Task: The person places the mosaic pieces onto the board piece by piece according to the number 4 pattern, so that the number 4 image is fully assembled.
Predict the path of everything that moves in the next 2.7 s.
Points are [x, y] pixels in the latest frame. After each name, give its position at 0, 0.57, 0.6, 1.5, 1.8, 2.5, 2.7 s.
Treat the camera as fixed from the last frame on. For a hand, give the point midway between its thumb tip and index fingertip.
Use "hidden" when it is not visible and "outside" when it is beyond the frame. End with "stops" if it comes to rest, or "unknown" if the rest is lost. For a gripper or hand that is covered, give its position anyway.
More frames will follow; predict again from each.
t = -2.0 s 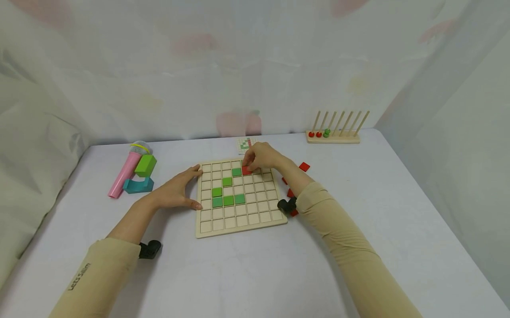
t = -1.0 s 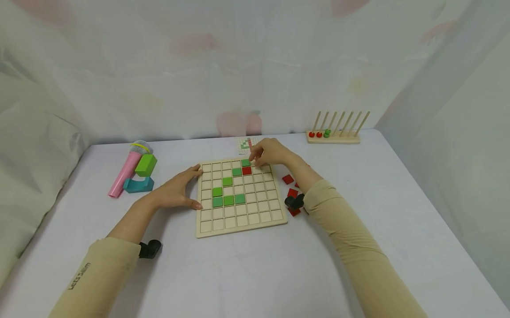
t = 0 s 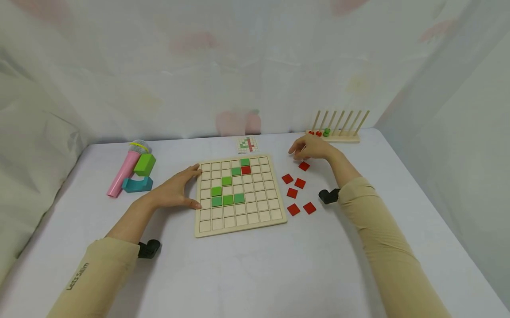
right hand: [288, 155] [299, 162] [299, 162] [300, 166] [300, 167] [298, 161] [293, 159]

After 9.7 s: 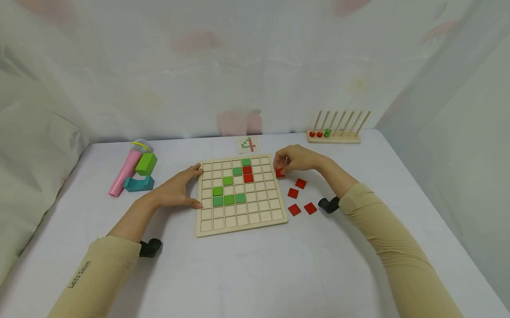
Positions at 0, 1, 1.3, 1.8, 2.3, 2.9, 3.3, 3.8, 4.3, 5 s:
red square mosaic tile: [280, 173] [259, 178] [252, 182] [251, 184] stops
right hand: [274, 171] [252, 175] [246, 178] [244, 182] [243, 184] [243, 185] [245, 182] [263, 174] [281, 172] [296, 178]

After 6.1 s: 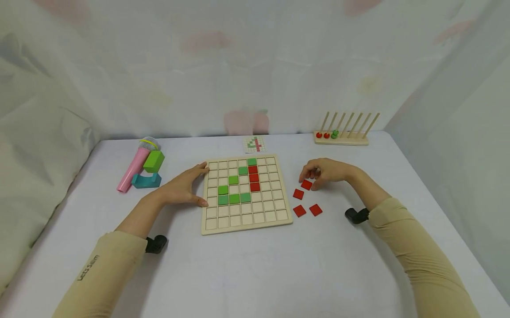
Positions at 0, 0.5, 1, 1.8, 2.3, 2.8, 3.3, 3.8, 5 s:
red square mosaic tile: [307, 185] [307, 181] [304, 180] [287, 181] [271, 186] [259, 191] [256, 195] stops
right hand: [301, 186] [303, 183] [300, 178] [281, 180] [265, 184] [253, 189] [251, 192] [251, 194] [275, 182]

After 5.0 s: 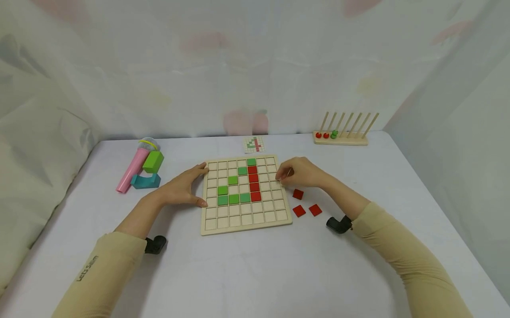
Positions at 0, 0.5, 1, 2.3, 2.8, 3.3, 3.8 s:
red square mosaic tile: [298, 194] [298, 194] [298, 194] [298, 188] [289, 185] [274, 192] [261, 200]
right hand: [274, 182] [288, 184] [291, 192] [294, 190] [283, 183] [268, 190] [255, 197]

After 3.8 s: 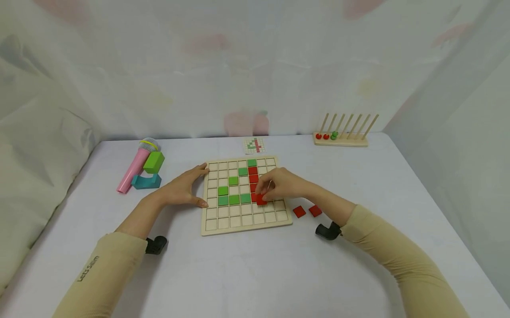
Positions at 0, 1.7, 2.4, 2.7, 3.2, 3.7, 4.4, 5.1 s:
right hand: [255, 198] [250, 206] [259, 200] [274, 195] [289, 204] [293, 213] [293, 214] [289, 201]

